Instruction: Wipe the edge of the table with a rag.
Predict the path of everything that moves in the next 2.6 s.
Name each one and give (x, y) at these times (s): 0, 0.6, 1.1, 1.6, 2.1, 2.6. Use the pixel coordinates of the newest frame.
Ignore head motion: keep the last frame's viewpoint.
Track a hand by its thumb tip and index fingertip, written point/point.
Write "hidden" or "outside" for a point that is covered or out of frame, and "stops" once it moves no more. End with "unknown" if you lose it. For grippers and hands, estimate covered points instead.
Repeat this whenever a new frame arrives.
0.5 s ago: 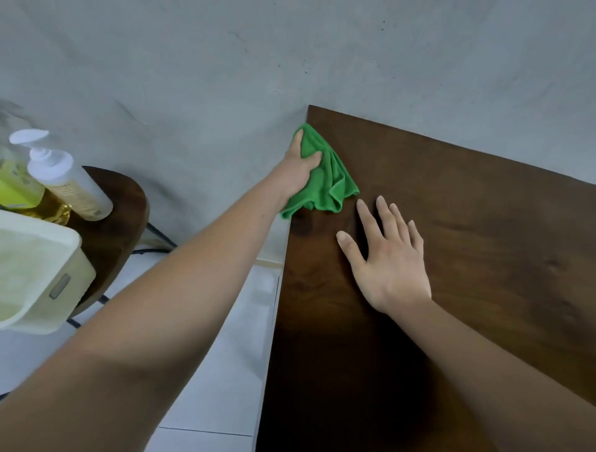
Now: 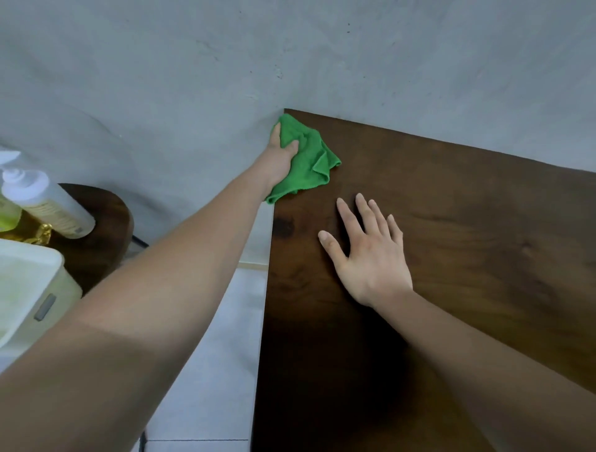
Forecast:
green rag: (304, 159) (294, 259) (337, 257) (363, 243) (378, 227) (417, 206)
left hand: (296, 139)/(278, 121) (297, 238)/(273, 204) (347, 242)/(300, 211) (398, 230)/(362, 203) (369, 213)/(341, 183) (401, 193)/(379, 165)
right hand: (326, 228)/(343, 196) (323, 247)/(333, 205) (394, 217)/(398, 179) (436, 222)/(429, 192) (419, 220)/(417, 192) (455, 201)/(458, 175)

